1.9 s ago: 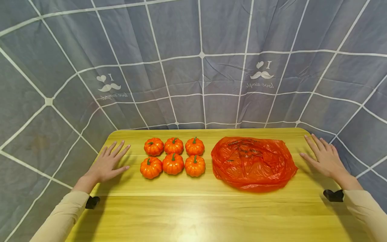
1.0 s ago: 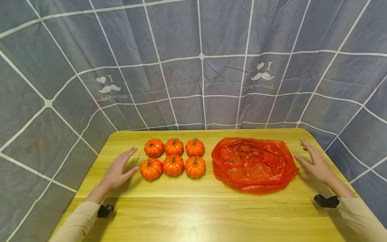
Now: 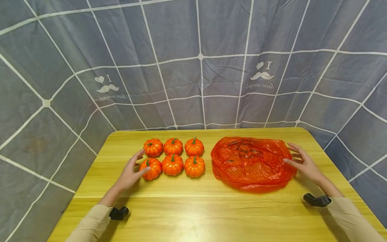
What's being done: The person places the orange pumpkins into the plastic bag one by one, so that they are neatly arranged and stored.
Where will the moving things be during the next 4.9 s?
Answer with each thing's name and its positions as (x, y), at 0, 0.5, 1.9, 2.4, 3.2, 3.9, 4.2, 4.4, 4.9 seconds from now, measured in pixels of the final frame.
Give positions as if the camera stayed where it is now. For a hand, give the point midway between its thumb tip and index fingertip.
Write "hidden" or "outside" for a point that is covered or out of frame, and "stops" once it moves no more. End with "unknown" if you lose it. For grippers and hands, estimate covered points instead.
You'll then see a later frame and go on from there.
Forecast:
small orange pumpkin: (151, 168) (151, 168) (150, 168) (150, 167) (150, 163) (156, 156) (163, 154) (169, 153) (188, 150)
left hand: (144, 158) (149, 163) (147, 168) (147, 167) (147, 162) (153, 156) (160, 154) (167, 152) (186, 149)
right hand: (285, 152) (280, 154) (278, 157) stops

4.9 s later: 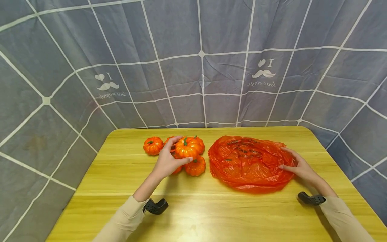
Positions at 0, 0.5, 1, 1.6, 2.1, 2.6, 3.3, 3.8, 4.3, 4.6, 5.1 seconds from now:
small orange pumpkin: (187, 149) (210, 149) (227, 148) (248, 149) (259, 149) (262, 149) (267, 150) stops
left hand: (186, 147) (209, 149) (226, 148) (248, 148) (259, 147) (261, 147) (266, 149) stops

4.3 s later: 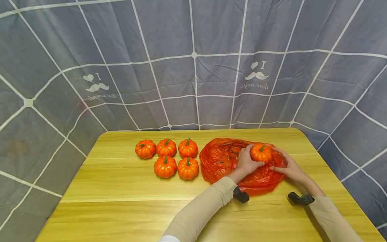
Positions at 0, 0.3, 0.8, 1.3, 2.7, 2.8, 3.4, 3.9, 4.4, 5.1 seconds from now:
left hand: (258, 154) (258, 154) (257, 152) (253, 152) (198, 151) (193, 150) (166, 147) (149, 145) (135, 148) (138, 148)

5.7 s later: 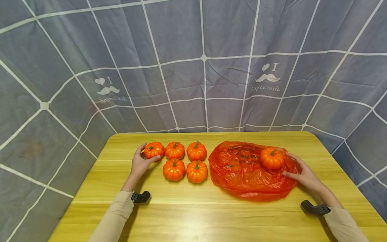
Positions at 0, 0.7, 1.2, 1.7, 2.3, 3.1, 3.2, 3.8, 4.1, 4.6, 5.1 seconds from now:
small orange pumpkin: (154, 151) (153, 151) (151, 151) (151, 153) (155, 150) (172, 148) (175, 148) (196, 146) (205, 146) (223, 146) (237, 150)
left hand: (150, 150) (150, 151) (148, 151) (148, 153) (152, 150) (168, 147) (171, 147) (192, 146) (202, 146) (220, 145) (235, 148)

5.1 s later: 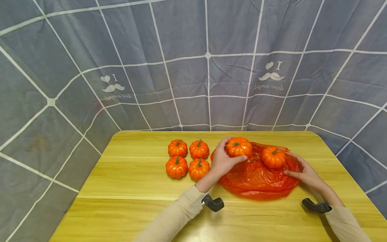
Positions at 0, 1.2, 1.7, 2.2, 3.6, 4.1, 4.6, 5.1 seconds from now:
small orange pumpkin: (238, 148) (251, 153) stops
left hand: (237, 146) (251, 152) (250, 154) (250, 155) (249, 155) (248, 155) (246, 155) (235, 151)

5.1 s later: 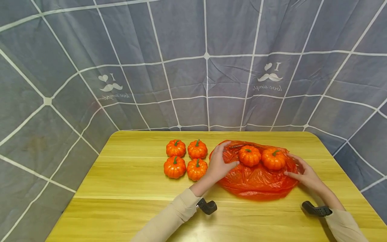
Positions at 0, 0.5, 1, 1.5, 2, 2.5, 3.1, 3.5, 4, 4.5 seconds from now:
small orange pumpkin: (175, 167) (175, 167) (175, 167) (175, 167) (175, 167) (173, 166) (173, 167) (173, 167) (172, 166) (181, 162)
left hand: (233, 151) (217, 149) (191, 147) (172, 152) (169, 163) (172, 165) (172, 166) (172, 165) (170, 163) (180, 158)

